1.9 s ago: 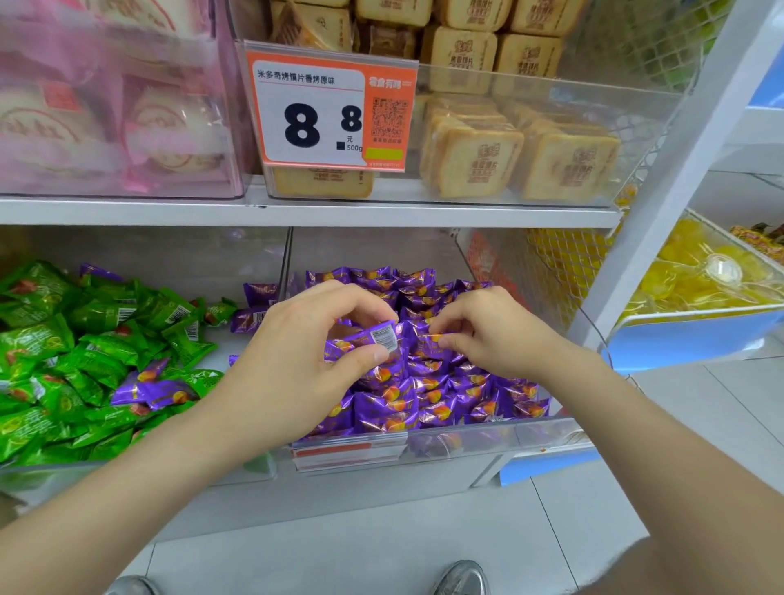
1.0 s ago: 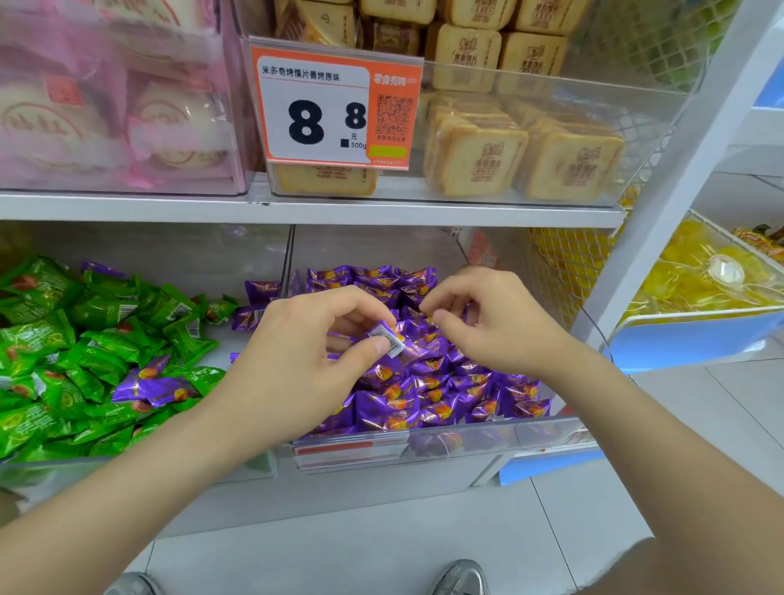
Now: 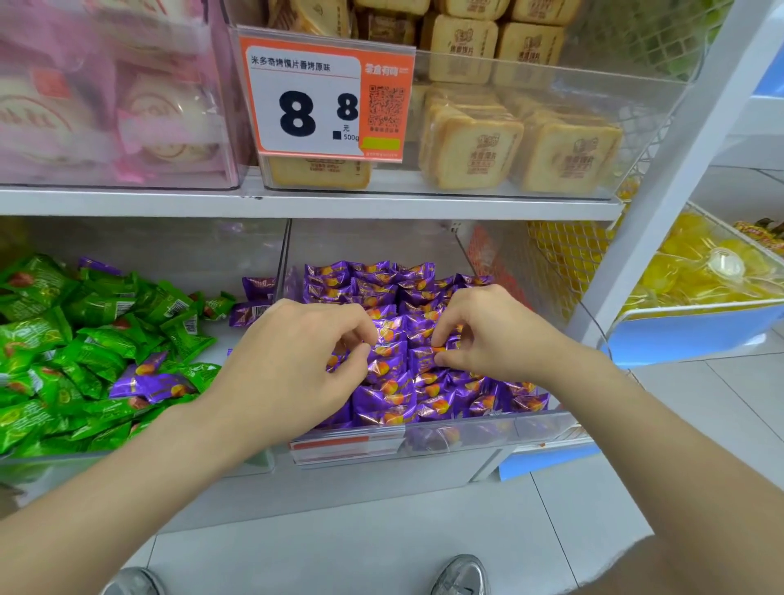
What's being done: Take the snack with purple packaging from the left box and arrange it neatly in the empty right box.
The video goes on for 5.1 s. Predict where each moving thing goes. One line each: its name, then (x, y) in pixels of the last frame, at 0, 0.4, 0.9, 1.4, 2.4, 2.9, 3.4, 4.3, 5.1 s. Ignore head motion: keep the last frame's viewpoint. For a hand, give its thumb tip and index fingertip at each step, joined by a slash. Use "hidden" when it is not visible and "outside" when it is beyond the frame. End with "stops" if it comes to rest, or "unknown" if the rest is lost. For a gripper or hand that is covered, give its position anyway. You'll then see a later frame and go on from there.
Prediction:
purple snack packet: (163, 388) (163, 388) (163, 388) (168, 381) (136, 299) (221, 278) (284, 280) (388, 293) (435, 368)
purple snack packet: (135, 377) (135, 377) hidden hidden hidden (208, 329) (238, 340) (293, 307) (382, 339)
left hand: (369, 347)/(376, 346) (365, 350)/(374, 354) (192, 315)/(218, 320) (170, 412)/(180, 364) (147, 325)/(162, 292) (214, 334)/(218, 321) (241, 353)/(245, 328) (302, 323)/(337, 277) (372, 348)/(406, 308)
right hand: (432, 357)/(433, 345) (434, 360)/(437, 344) (288, 365)/(269, 361) (215, 349)/(199, 351) (157, 328)/(142, 288) (251, 283)/(254, 276) (291, 303)/(281, 276) (394, 292)/(394, 287) (443, 376)/(444, 357)

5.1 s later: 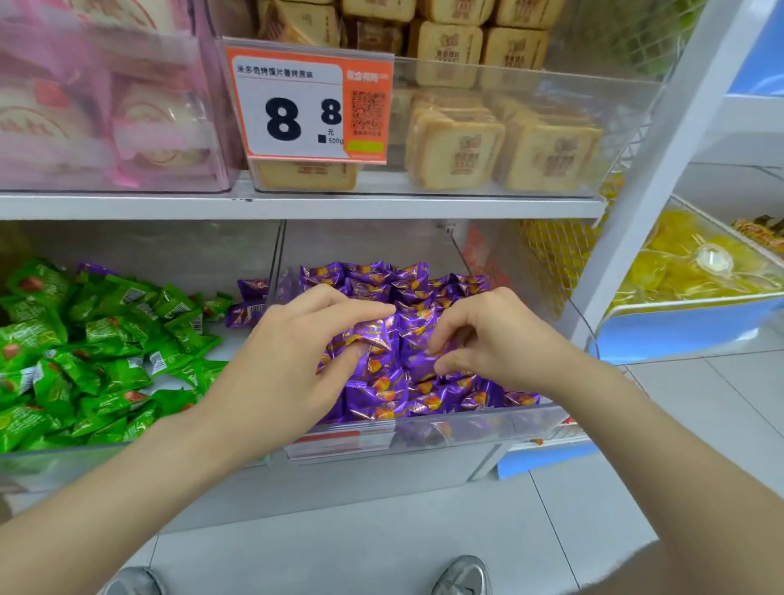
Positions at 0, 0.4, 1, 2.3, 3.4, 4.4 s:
purple snack packet: (369, 335) (370, 341) (370, 336) (438, 383) hidden hidden
purple snack packet: hidden hidden hidden (411, 343) (397, 349) (431, 399)
left hand: (362, 345)/(394, 305) (362, 352)/(393, 311) (365, 346)/(396, 305) (417, 368)/(421, 328) (420, 377)/(412, 324) (384, 374)/(401, 371)
right hand: (434, 372)/(434, 354) (450, 368)/(438, 358) (438, 372)/(423, 347) (458, 380)/(452, 377) (416, 337)/(415, 331) (442, 402)/(448, 384)

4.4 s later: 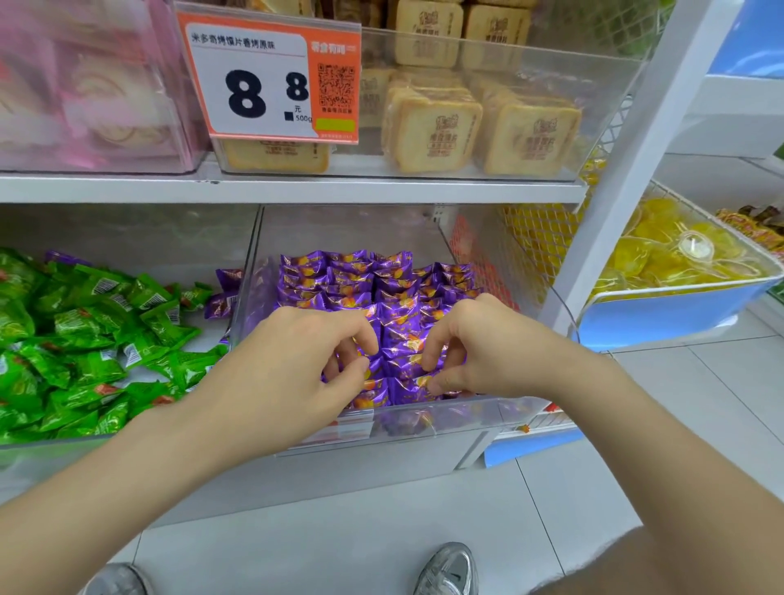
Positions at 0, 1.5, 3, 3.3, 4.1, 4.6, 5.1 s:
purple snack packet: (230, 278) (244, 317) (450, 266) (428, 263) hidden hidden hidden
purple snack packet: (220, 305) hidden (352, 284) (346, 265) (363, 273) (455, 256) (429, 274)
purple snack packet: hidden hidden (342, 311) (342, 289) (335, 292) (337, 284) (343, 293)
left hand: (361, 363)/(378, 359) (235, 337)/(246, 309) (379, 340)/(370, 274) (382, 316)/(357, 258) (374, 326)/(342, 261) (368, 305)/(350, 278) (370, 318)/(362, 287)
right hand: (422, 391)/(429, 372) (252, 304)/(237, 320) (454, 269)/(460, 256) (446, 257)/(441, 250) (388, 234)/(392, 272) (461, 261)/(458, 248) (439, 267)/(428, 264)

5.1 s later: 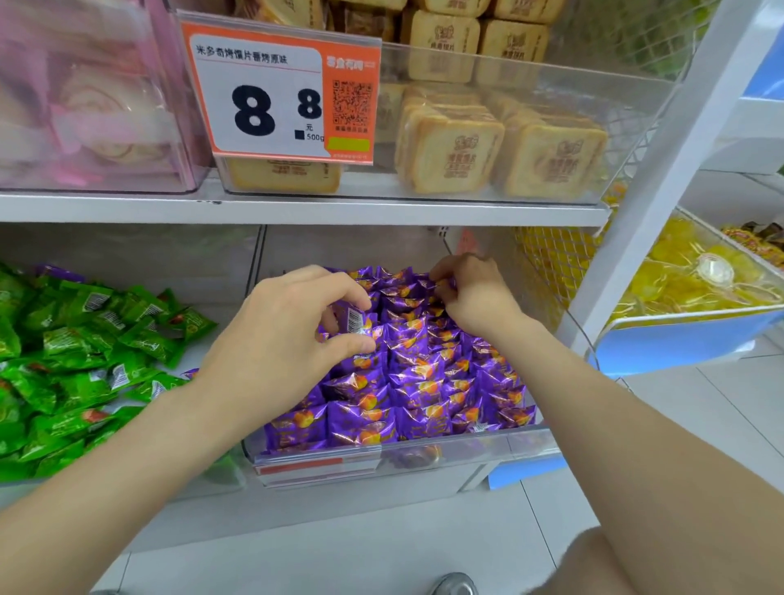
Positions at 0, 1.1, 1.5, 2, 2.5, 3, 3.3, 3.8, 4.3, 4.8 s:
purple snack packet: (350, 319) (456, 282) (441, 294) (440, 300) (448, 295) hidden hidden hidden hidden hidden
purple snack packet: (191, 373) (191, 373) (191, 373) (191, 373) (191, 373) (182, 358) (178, 351) (171, 340) outside outside
purple snack packet: (59, 274) (59, 274) (59, 274) (59, 274) (59, 274) (59, 274) (59, 274) (59, 274) (59, 274) (71, 293)
left hand: (379, 346)/(370, 312) (360, 329)/(363, 327) (362, 332)/(362, 330) (364, 334)/(364, 331) (353, 330)/(353, 328) (185, 286)/(193, 322) (222, 385)/(258, 352) (166, 350)/(168, 335) outside (14, 308)/(29, 285)
right hand: (447, 286)/(435, 282) (474, 282)/(466, 281) (450, 293)/(439, 287) (451, 296)/(438, 291) (458, 300)/(441, 281) (289, 346)/(260, 374) (240, 325)/(215, 352) (206, 324)/(183, 339) (60, 407)/(90, 332) (88, 383)/(139, 345)

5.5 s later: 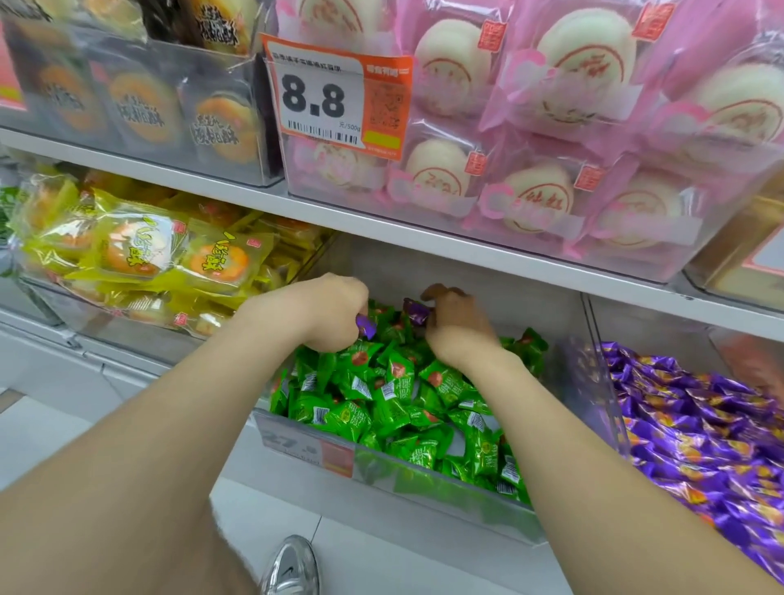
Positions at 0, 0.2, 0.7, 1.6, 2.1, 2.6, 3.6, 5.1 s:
purple snack packet: (365, 326) (364, 328) (388, 396) (450, 339) (607, 380) outside outside hidden
purple snack packet: (418, 314) (413, 329) (415, 338) (468, 343) (600, 409) outside (747, 423) (753, 453)
left hand: (347, 325)/(357, 316) (352, 333)/(356, 329) (386, 388)/(385, 376) (446, 346)/(438, 340) (616, 419)/(588, 366) outside outside outside
right hand: (435, 323)/(427, 299) (419, 347)/(405, 305) (427, 356)/(407, 324) (492, 347)/(488, 352) (632, 403)/(613, 429) outside outside/(778, 442) outside/(776, 441)

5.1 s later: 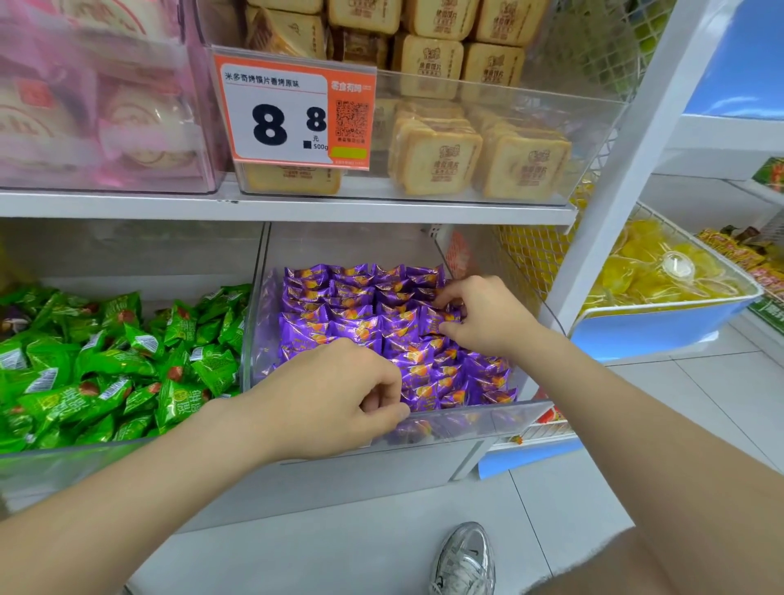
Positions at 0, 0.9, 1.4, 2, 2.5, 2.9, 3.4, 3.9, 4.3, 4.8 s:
purple snack packet: hidden hidden hidden outside outside (16, 330) (56, 319) (99, 308) (127, 299) (435, 299)
purple snack packet: hidden hidden hidden hidden hidden (11, 387) outside (13, 329) (68, 308) (326, 347)
left hand: (405, 403)/(381, 412) (27, 333)/(19, 342) outside/(35, 338) outside (8, 449)/(20, 420) (37, 427)/(39, 392) outside (24, 331)/(52, 302) (137, 290)/(151, 305) (331, 361)/(350, 330)
right hand: (441, 323)/(435, 303) (117, 385)/(117, 372) (49, 408)/(61, 354) (44, 363)/(13, 333) (52, 344)/(63, 339) (56, 364)/(56, 348) (44, 321)/(42, 325) (118, 320)/(101, 297) (146, 298)/(157, 302) (449, 299)/(450, 292)

